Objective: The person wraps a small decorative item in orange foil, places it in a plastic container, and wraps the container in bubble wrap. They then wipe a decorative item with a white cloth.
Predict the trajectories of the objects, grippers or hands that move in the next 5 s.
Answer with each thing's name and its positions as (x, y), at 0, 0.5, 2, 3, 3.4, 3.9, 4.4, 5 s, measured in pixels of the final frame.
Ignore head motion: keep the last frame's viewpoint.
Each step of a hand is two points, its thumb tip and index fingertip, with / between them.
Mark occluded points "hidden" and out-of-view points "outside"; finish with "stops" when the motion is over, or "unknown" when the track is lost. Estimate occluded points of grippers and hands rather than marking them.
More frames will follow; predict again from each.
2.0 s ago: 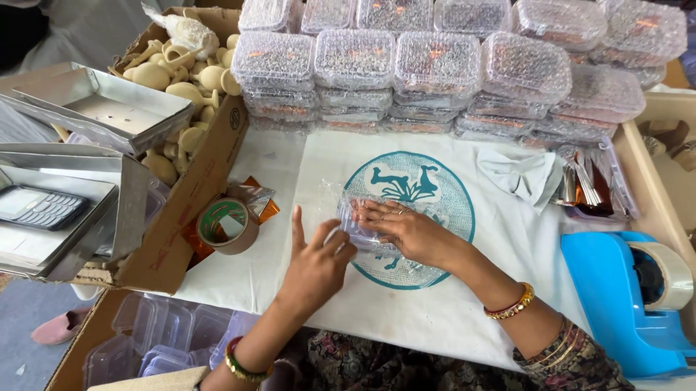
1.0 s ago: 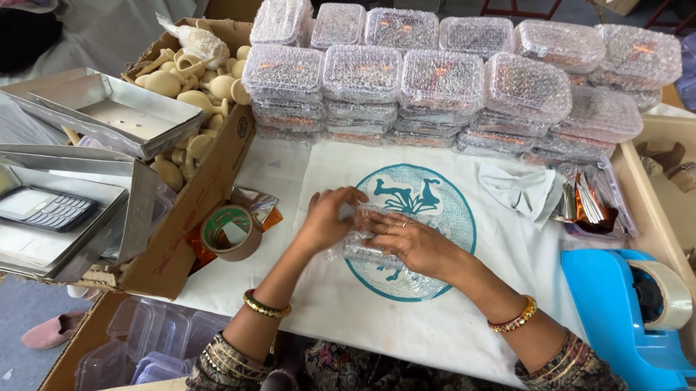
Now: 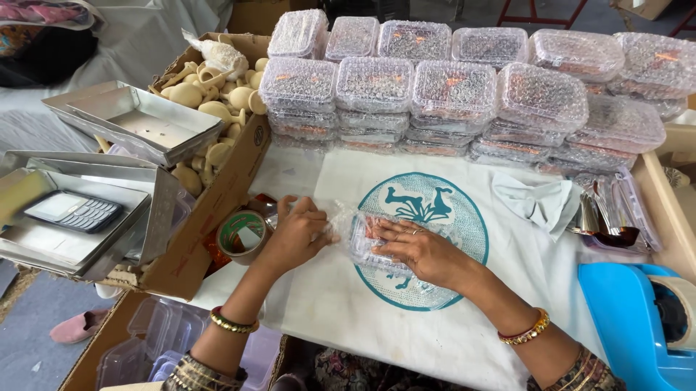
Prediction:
left hand: (332, 243)/(325, 236) (344, 236)/(360, 223) (360, 239)/(357, 232) (322, 220)/(329, 219) (335, 217)/(308, 207) (345, 224)/(341, 212) (340, 236)/(307, 223) (361, 228)/(361, 208)
right hand: (393, 260)/(375, 249) (390, 261)/(374, 250) (380, 265)/(379, 253) (380, 261)/(369, 247) (378, 260)/(366, 245) (380, 263)/(374, 252) (379, 262)/(361, 238) (379, 265)/(375, 254)

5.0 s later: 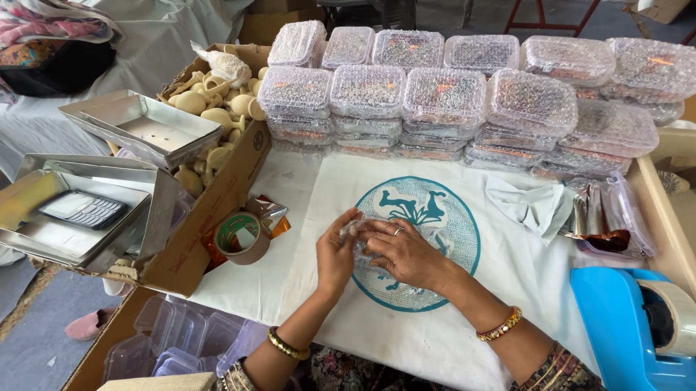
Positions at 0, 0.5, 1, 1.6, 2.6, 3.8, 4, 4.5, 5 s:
bubble wrap sheet: (365, 243) (387, 252) (399, 263) (398, 257) (395, 261) (395, 260) stops
left hand: (355, 230)/(356, 211) (385, 257)/(373, 217) (396, 264)/(381, 219) (394, 262)/(374, 218) (395, 263)/(386, 228) (397, 264)/(382, 214) (396, 263)/(388, 216) (394, 263)/(382, 213) (396, 264)/(377, 212)
right hand: (372, 266)/(368, 255) (372, 260)/(381, 230) (379, 251)/(387, 219) (397, 227)/(392, 226) (390, 238)/(399, 235) (397, 235)/(404, 225) (395, 235)/(402, 226) (391, 227)/(396, 219) (391, 224)/(392, 206)

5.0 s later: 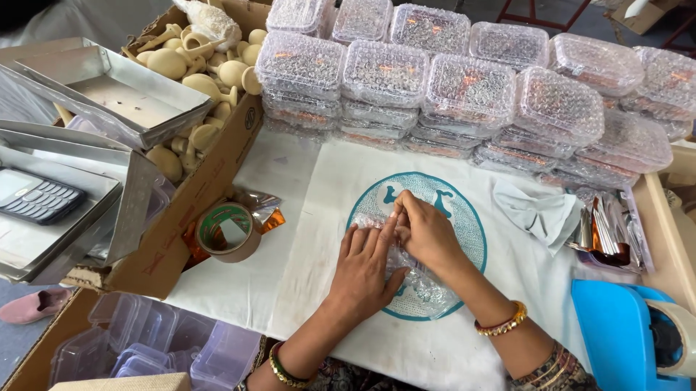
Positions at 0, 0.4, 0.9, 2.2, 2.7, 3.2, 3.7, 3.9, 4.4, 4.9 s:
left hand: (405, 271)/(390, 215) (404, 270)/(395, 241) (404, 272)/(394, 239) (400, 274)/(409, 243) (405, 269)/(408, 248) (406, 268)/(407, 247) (399, 269)/(407, 248) stops
right hand: (399, 225)/(403, 208) (401, 226)/(404, 219) (409, 258)/(418, 255) (433, 255)/(442, 253) (431, 259)/(438, 256) (428, 250)/(440, 249) (425, 260)/(440, 262) (428, 266)/(441, 254) (427, 274)/(424, 274) (468, 291)/(439, 281)

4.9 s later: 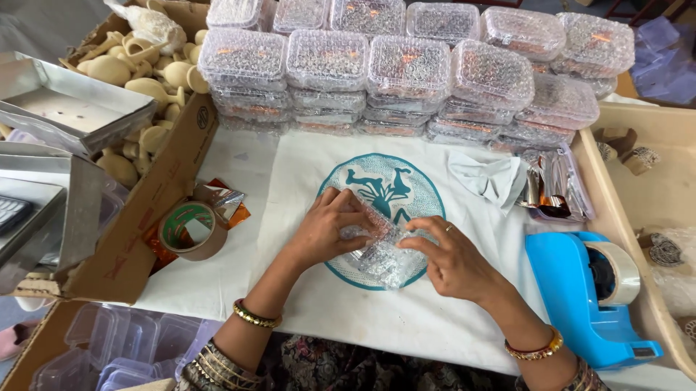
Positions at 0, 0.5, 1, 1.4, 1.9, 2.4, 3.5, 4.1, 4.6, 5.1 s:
small clear plastic container with orange foil item: (363, 229) (365, 233) (366, 235) (368, 239) (363, 239) (360, 243) (357, 226) (371, 208) (379, 206) (381, 210)
bubble wrap sheet: (375, 245) (375, 245) (373, 244) (373, 245) (369, 248) (367, 251) (359, 238) (368, 210) (376, 206) (378, 210)
left hand: (366, 245)/(373, 228) (370, 243)/(370, 228) (370, 242)/(370, 227) (371, 244)/(370, 227) (370, 244)/(371, 229) (371, 245)/(371, 232) (365, 218)/(321, 165) (357, 249)/(360, 170) (369, 239)/(369, 183) (377, 229)/(375, 193)
right hand: (430, 256)/(402, 249) (405, 264)/(407, 268) (399, 263)/(397, 262) (401, 284)/(388, 264) (394, 251)/(387, 251) (391, 241)/(382, 241) (378, 243)/(336, 206) (378, 233)/(368, 185) (382, 233)/(376, 188) (382, 232)/(375, 186)

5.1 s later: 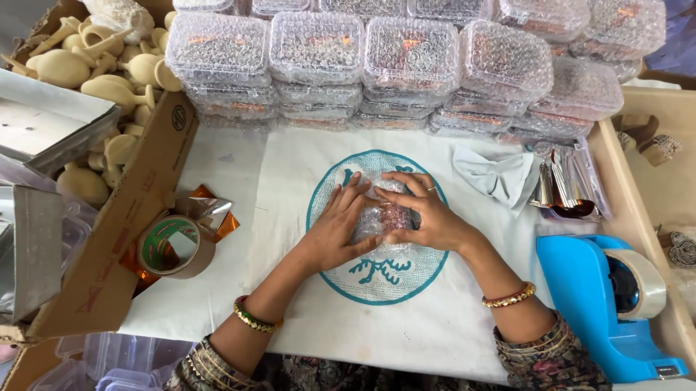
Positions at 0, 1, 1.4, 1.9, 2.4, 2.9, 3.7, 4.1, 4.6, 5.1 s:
strip of clear tape: hidden hidden hidden hidden (660, 331) (673, 336) (693, 388) (551, 301) (403, 210) (393, 207)
left hand: (381, 240)/(377, 200) (397, 255)/(385, 181) (395, 252)/(399, 196) (391, 243)/(390, 200) (391, 243)/(388, 199) (392, 243)/(389, 198) (392, 244)/(390, 198) (386, 239)/(387, 194) (391, 237)/(379, 175) (395, 238)/(377, 174)
right hand: (385, 243)/(378, 193) (393, 253)/(383, 202) (396, 245)/(399, 180) (677, 330)/(685, 315) (651, 349)/(661, 349) (673, 348)/(672, 355) outside outside (407, 216)/(409, 211) (387, 207)/(391, 200)

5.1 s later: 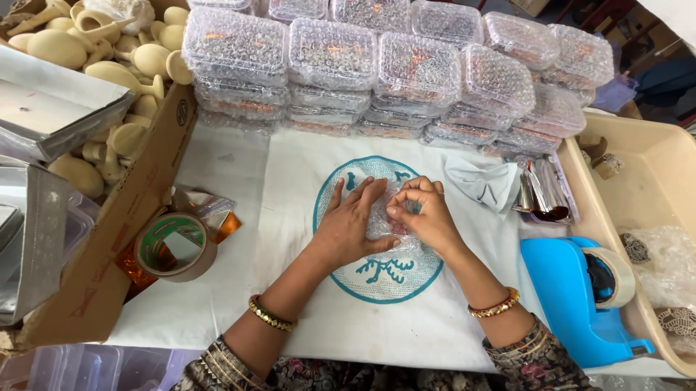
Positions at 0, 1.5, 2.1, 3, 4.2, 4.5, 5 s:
small clear plastic container with orange foil item: (386, 217) (397, 225) (404, 219) (407, 220) (394, 214) (397, 218) (403, 218)
bubble wrap sheet: (384, 219) (399, 229) (405, 223) (407, 224) (397, 217) (400, 221) (406, 221)
strip of clear tape: hidden hidden hidden (644, 339) (638, 346) (643, 354) (472, 304)
left hand: (397, 244)/(380, 183) (398, 248)/(404, 211) (402, 244)/(401, 190) (403, 247)/(402, 191) (403, 239)/(403, 190) (405, 241)/(407, 191) (410, 233)/(412, 187)
right hand: (386, 215)/(390, 208) (498, 306)/(502, 304) (676, 374)/(682, 368) (659, 352)/(653, 355) (632, 364)/(648, 358) (630, 360)/(652, 362) (484, 311)/(487, 305)

